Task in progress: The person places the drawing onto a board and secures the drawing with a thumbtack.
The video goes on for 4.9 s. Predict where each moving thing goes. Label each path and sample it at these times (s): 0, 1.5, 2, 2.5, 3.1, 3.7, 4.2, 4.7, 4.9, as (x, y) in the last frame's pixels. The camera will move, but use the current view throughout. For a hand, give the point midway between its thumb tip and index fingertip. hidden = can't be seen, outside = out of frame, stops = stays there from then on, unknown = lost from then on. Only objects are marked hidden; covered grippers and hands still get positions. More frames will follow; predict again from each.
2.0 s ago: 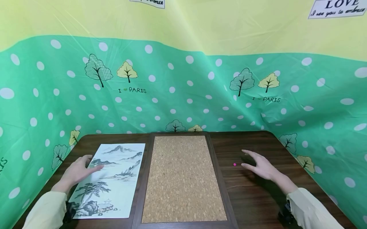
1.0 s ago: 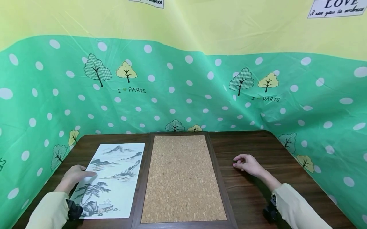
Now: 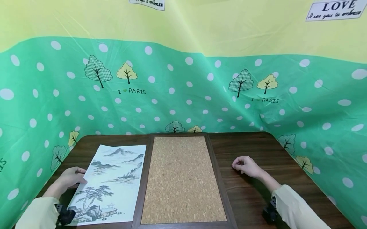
ink landscape drawing: hidden hidden hidden (146, 152) (175, 162) (181, 170) stops
pink thumbtack: (233, 166) (234, 166) (234, 166) (234, 166) (231, 164) (227, 163) (225, 162) (219, 160) (215, 156)
right hand: (239, 167) (241, 167) (240, 167) (240, 167) (237, 165) (233, 165) (231, 164) (225, 161) (221, 158)

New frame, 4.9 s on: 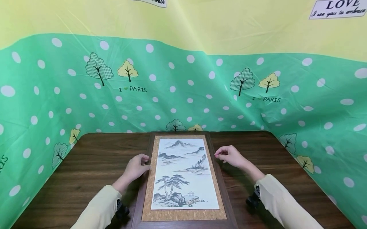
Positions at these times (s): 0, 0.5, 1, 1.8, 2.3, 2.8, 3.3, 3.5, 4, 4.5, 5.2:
pink thumbtack: (216, 155) (200, 148) (186, 143) (179, 140) stops
left hand: (154, 164) (149, 170) stops
right hand: (222, 157) (206, 149) (193, 144) (184, 141) stops

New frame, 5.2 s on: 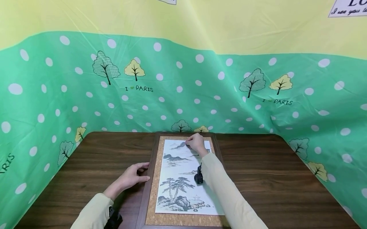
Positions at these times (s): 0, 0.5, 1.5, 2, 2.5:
right hand: (191, 143) (191, 142) (214, 147) (232, 152) (246, 157)

